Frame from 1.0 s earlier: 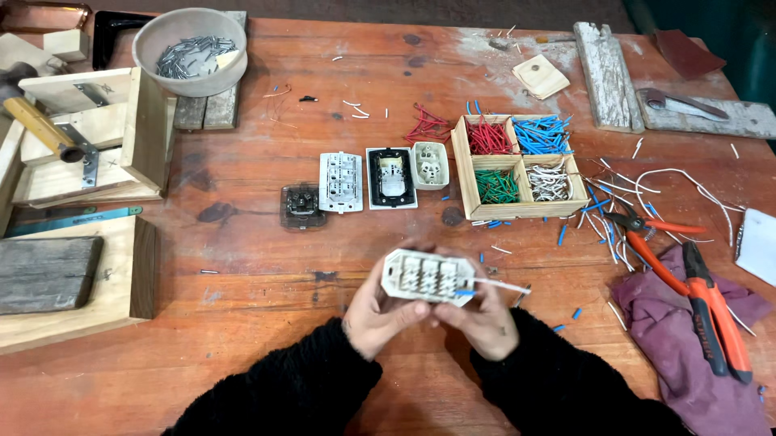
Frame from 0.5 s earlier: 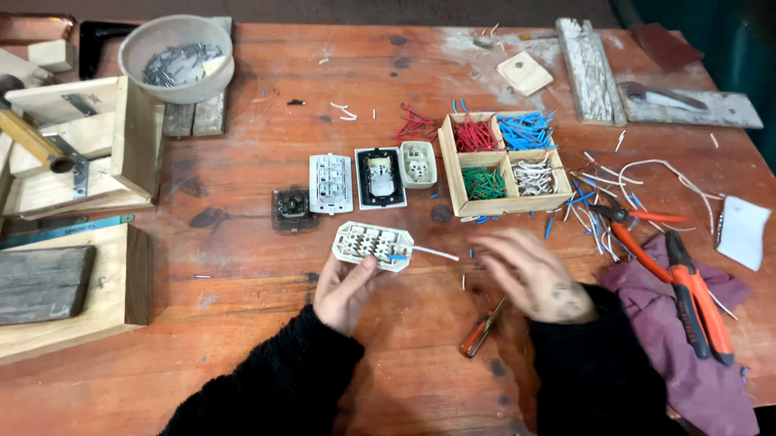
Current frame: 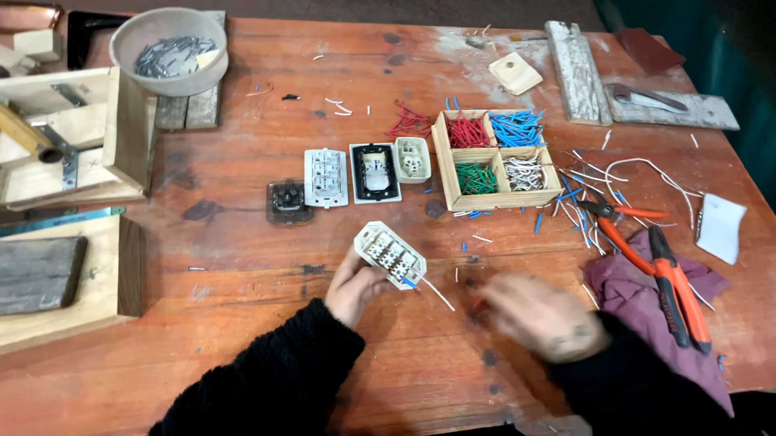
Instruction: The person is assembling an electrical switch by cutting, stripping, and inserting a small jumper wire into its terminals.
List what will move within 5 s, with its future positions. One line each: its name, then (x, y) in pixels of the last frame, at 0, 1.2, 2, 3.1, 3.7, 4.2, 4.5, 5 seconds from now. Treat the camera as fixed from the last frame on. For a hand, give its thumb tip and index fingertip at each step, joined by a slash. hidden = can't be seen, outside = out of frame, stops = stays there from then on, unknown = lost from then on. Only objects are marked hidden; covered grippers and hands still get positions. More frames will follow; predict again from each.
white switch block with blue and white wires: (389, 256) (407, 288) (408, 285) (405, 285) (408, 290) (404, 280) stops
small orange-handled screwdriver: hidden (416, 240) (417, 229) (419, 232) (444, 244) (420, 243) (431, 240) (430, 233)
left hand: (382, 272)/(381, 236) (396, 291)/(414, 268) (403, 289)/(410, 266) (404, 287)/(405, 261) (401, 293)/(409, 266) (394, 280)/(399, 256) stops
right hand: (497, 320)/(478, 302) (427, 258)/(415, 220) (433, 236)/(421, 208) (438, 239)/(424, 219) (424, 250)/(464, 247) (439, 254)/(415, 228) (419, 253)/(441, 235) (441, 253)/(430, 230)

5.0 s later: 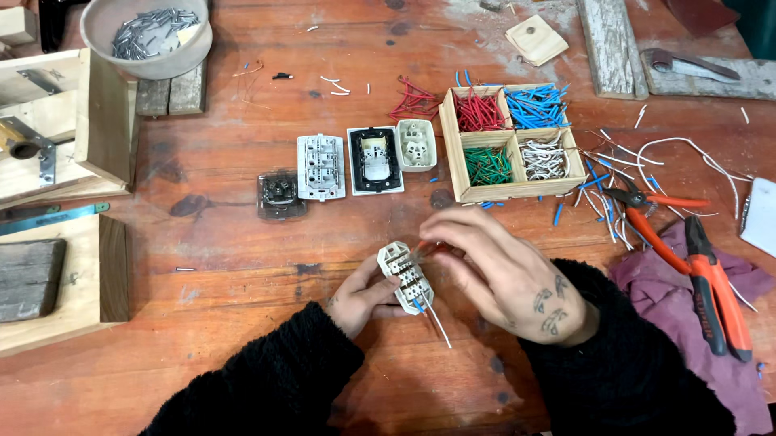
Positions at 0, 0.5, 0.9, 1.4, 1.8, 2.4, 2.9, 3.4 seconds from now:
white switch block with blue and white wires: (405, 277) (406, 279) (405, 280) (408, 289) stops
small orange-handled screwdriver: (424, 247) (446, 247) (428, 245) (438, 248) (434, 241) (432, 247) (443, 252) (434, 244)
right hand: (439, 266)/(427, 239) (422, 260)/(481, 254) (451, 250)/(425, 229) (431, 242)/(479, 234) (451, 241)/(437, 211) (441, 254)/(429, 228) (426, 248)/(471, 250) (445, 248)/(435, 222)

